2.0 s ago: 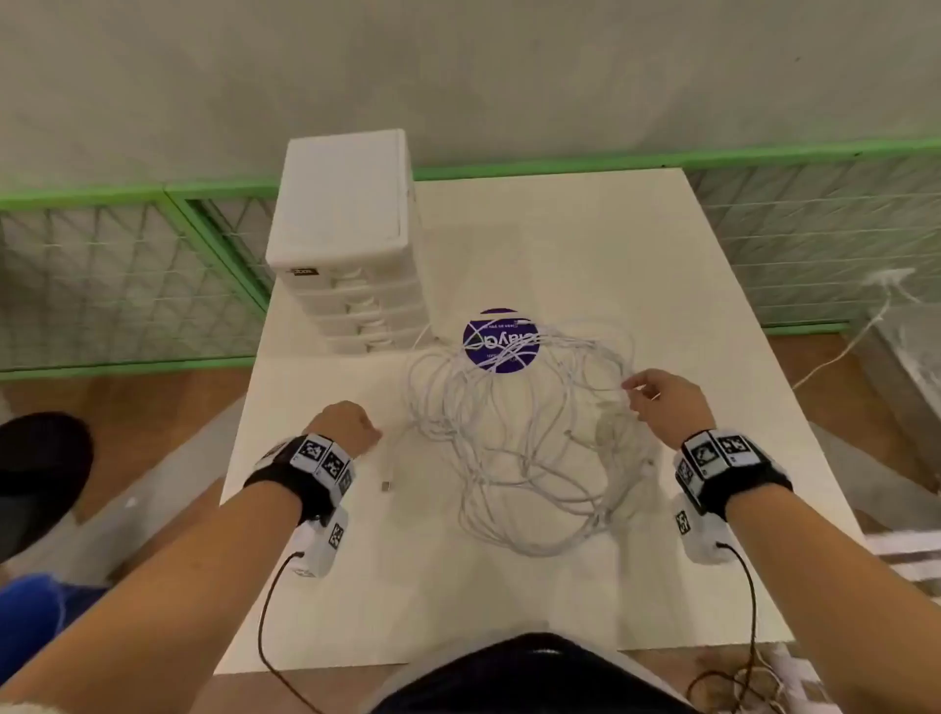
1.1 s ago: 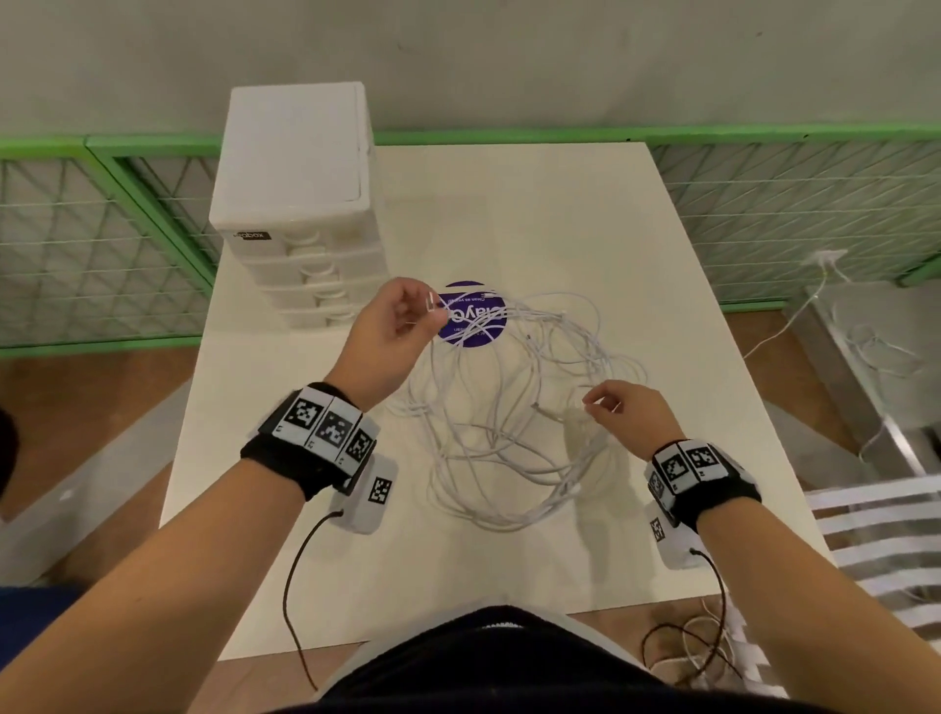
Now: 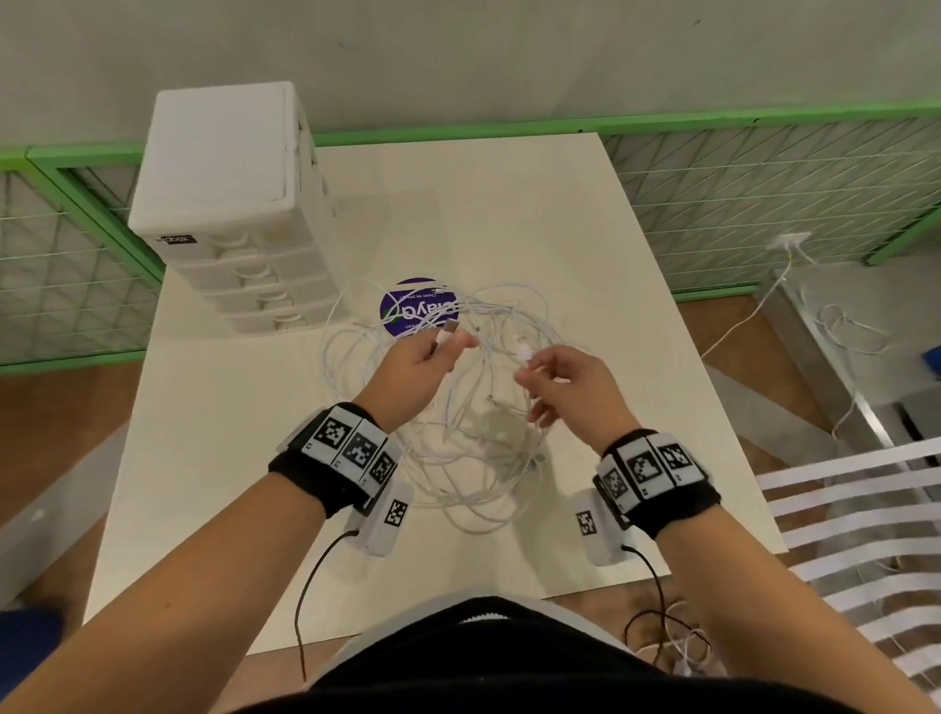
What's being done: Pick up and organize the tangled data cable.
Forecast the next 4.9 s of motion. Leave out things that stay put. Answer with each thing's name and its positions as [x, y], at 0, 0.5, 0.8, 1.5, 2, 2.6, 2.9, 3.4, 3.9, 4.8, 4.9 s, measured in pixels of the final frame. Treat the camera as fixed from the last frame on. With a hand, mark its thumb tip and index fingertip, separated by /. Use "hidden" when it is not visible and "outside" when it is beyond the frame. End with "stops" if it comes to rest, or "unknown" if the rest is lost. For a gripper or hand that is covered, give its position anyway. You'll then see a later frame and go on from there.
white data cable bunch: [468, 397] [466, 399] [466, 400] [479, 379] [464, 370] [457, 368] [463, 370] [468, 374] [457, 375] [446, 389] [450, 387]
left hand: [461, 331]/[476, 346] [440, 330]/[446, 350] [457, 344]/[467, 337] [374, 311]/[400, 310] [423, 322]/[423, 307] [420, 308]/[434, 301] [408, 277]/[422, 279] [404, 249]/[412, 255] [403, 208]/[424, 216] [361, 260]/[330, 233] [397, 260]/[397, 260]
right hand: [518, 374]/[530, 373] [561, 451]/[562, 453] [535, 482]/[533, 460] [599, 391]/[599, 399] [524, 303]/[520, 304] [477, 251]/[465, 254] [511, 312]/[517, 315] [480, 284]/[464, 290] [451, 284]/[444, 257] [428, 304]/[425, 325] [422, 303]/[424, 324]

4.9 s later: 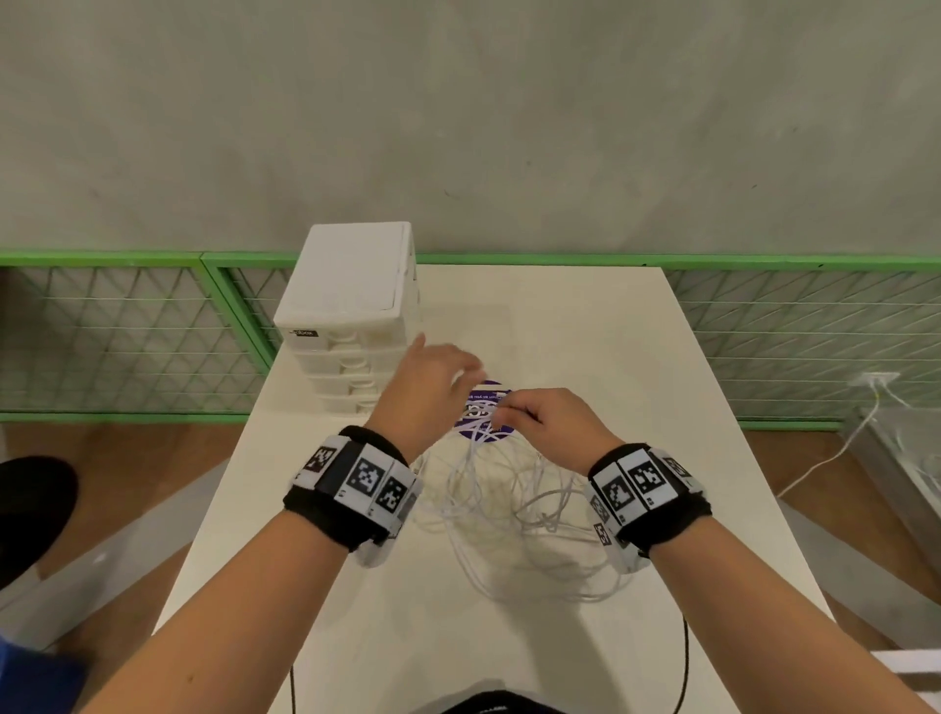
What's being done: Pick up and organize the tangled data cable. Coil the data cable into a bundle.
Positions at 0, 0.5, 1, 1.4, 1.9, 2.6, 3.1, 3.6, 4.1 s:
white data cable bunch: [512, 489] [526, 488] [534, 473] [540, 461] [533, 451] [527, 439] [523, 444] [538, 470] [494, 484]
left hand: [479, 369]/[478, 367] [502, 392]/[518, 354] [507, 344]/[519, 367] [477, 316]/[490, 342] [497, 298]/[511, 325] [386, 276]/[408, 291] [474, 302]/[488, 328] [535, 320]/[518, 371] [410, 197]/[438, 216]
right hand: [495, 407]/[494, 426] [510, 374]/[503, 390] [525, 386]/[530, 405] [527, 413]/[534, 383] [514, 426]/[523, 419] [603, 381]/[585, 377] [534, 359]/[578, 289] [514, 311]/[506, 311] [473, 421]/[474, 434]

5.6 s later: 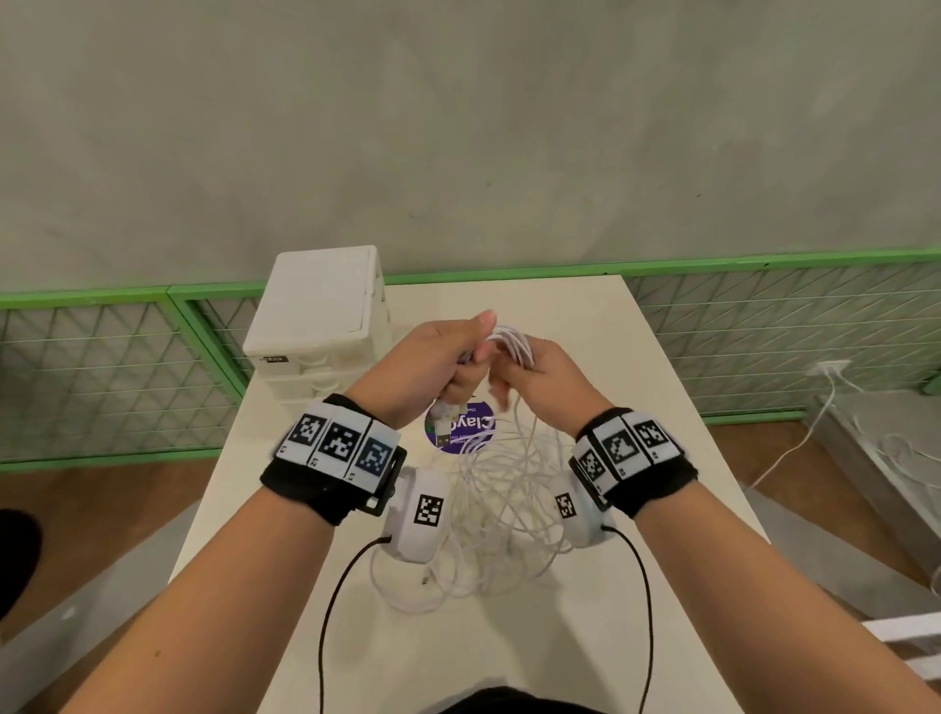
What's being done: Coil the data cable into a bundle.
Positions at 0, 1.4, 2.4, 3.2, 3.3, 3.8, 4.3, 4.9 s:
white data cable bunch: [493, 478] [462, 486] [467, 443] [474, 397] [473, 391] [474, 456] [485, 443] [484, 435]
left hand: [494, 315]/[477, 361] [441, 372]/[434, 406] [452, 293]/[435, 335] [446, 272]/[470, 322] [424, 249]/[458, 290] [455, 350]/[433, 372] [485, 392]/[449, 402] [453, 342]/[428, 372]
right hand: [490, 357]/[477, 353] [488, 394]/[466, 399] [541, 372]/[556, 315] [480, 361]/[469, 386] [476, 380]/[466, 401] [450, 412]/[441, 406] [464, 389]/[462, 358] [526, 403]/[522, 364]

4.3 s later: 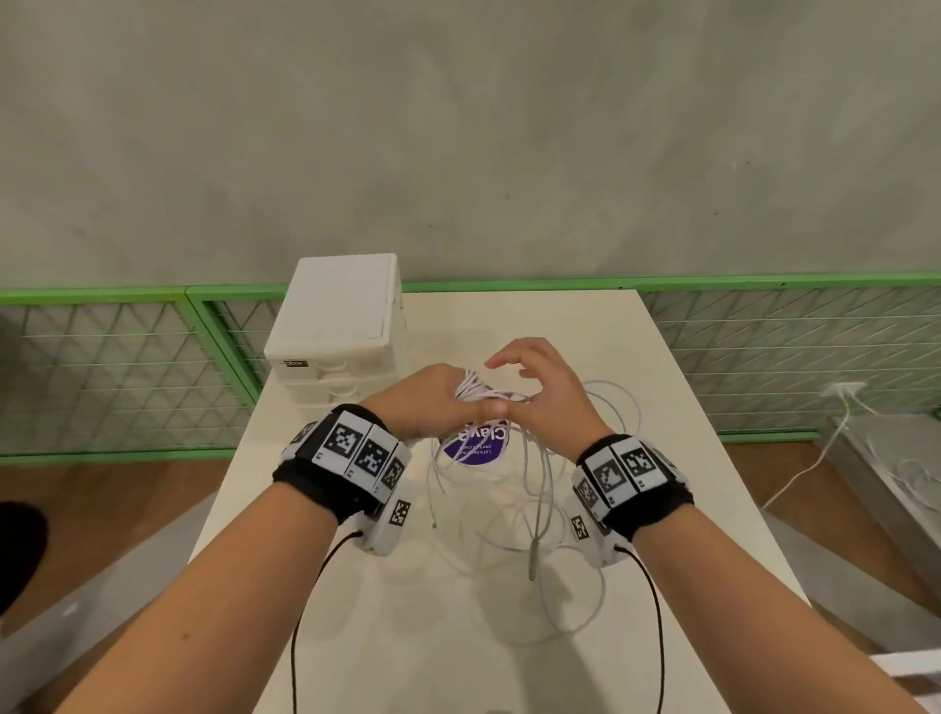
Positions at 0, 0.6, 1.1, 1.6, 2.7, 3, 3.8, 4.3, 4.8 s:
white data cable bunch: [507, 456] [505, 448] [509, 442] [515, 451] [512, 455] [509, 470] [528, 441] [507, 448] [496, 442]
left hand: [509, 405]/[473, 414] [478, 354]/[452, 382] [511, 370]/[484, 390] [505, 367]/[464, 394] [501, 396]/[451, 408] [490, 396]/[443, 409] [488, 406]/[433, 408] [500, 358]/[449, 382] [482, 347]/[437, 376]
right hand: [487, 401]/[486, 370] [546, 417]/[543, 377] [491, 441]/[503, 394] [529, 397]/[511, 396] [520, 428]/[512, 457] [522, 418]/[502, 423] [534, 417]/[598, 361] [498, 447]/[505, 434] [519, 424]/[505, 408]

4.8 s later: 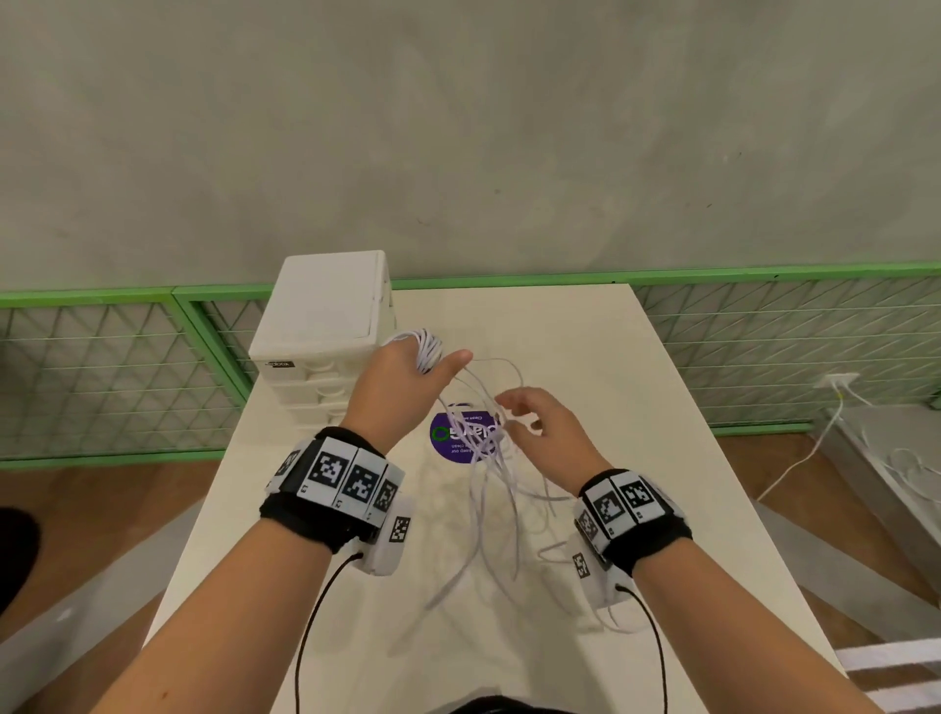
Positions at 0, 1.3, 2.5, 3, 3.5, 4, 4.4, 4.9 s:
white data cable bunch: [485, 442] [480, 450] [471, 439] [484, 456] [488, 435] [494, 442] [489, 430] [506, 440]
left hand: [468, 346]/[424, 376] [454, 383]/[419, 413] [470, 360]/[448, 391] [491, 373]/[451, 400] [458, 370]/[427, 401] [463, 365]/[430, 393] [482, 366]/[456, 393] [516, 427]/[479, 459]
right hand: [509, 422]/[495, 407] [505, 424]/[482, 410] [474, 466]/[479, 426] [477, 454]/[473, 443] [490, 460]/[496, 394] [503, 496]/[538, 404] [462, 446]/[461, 373] [491, 388]/[476, 384]

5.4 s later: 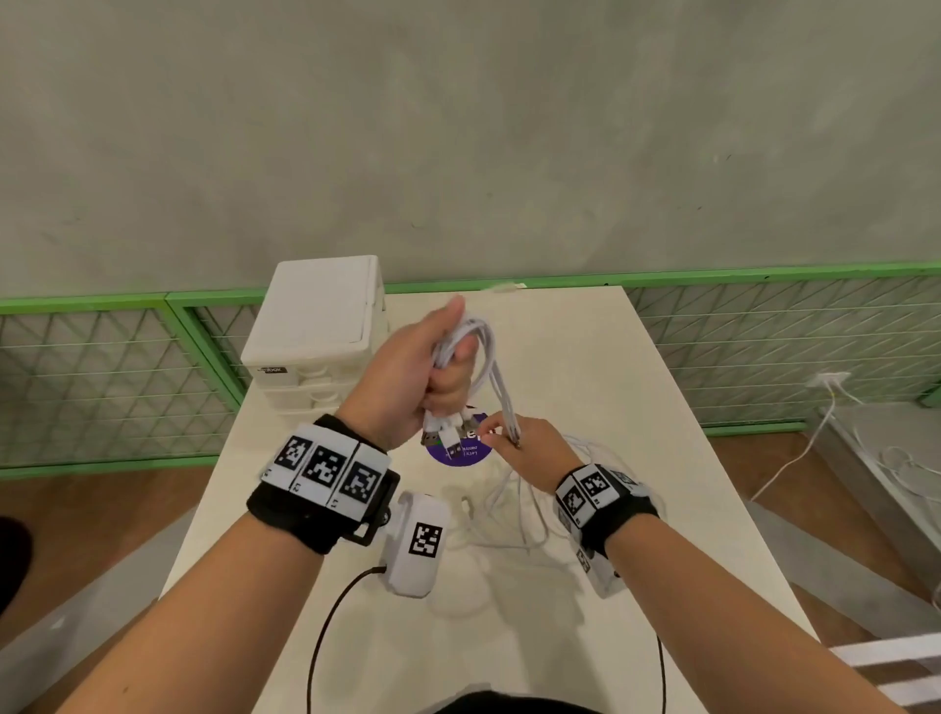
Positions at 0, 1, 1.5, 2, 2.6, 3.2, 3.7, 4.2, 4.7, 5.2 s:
white data cable bunch: [482, 405] [455, 408] [481, 439] [436, 419] [487, 448] [494, 429] [493, 413] [462, 396] [452, 415] [462, 427]
left hand: [460, 298]/[458, 360] [449, 294]/[456, 328] [514, 334]/[509, 382] [409, 296]/[416, 337] [482, 423]/[449, 426] [474, 392]/[450, 411] [414, 391]/[402, 413] [367, 335]/[348, 361] [446, 370]/[461, 362] [435, 381]/[406, 401]
right hand: [487, 432]/[480, 434] [438, 443]/[477, 369] [469, 406]/[454, 403] [455, 452]/[435, 447] [497, 454]/[497, 421] [509, 398]/[507, 388] [571, 352]/[558, 343] [626, 374]/[615, 375] [481, 434]/[455, 399] [508, 406]/[497, 403]

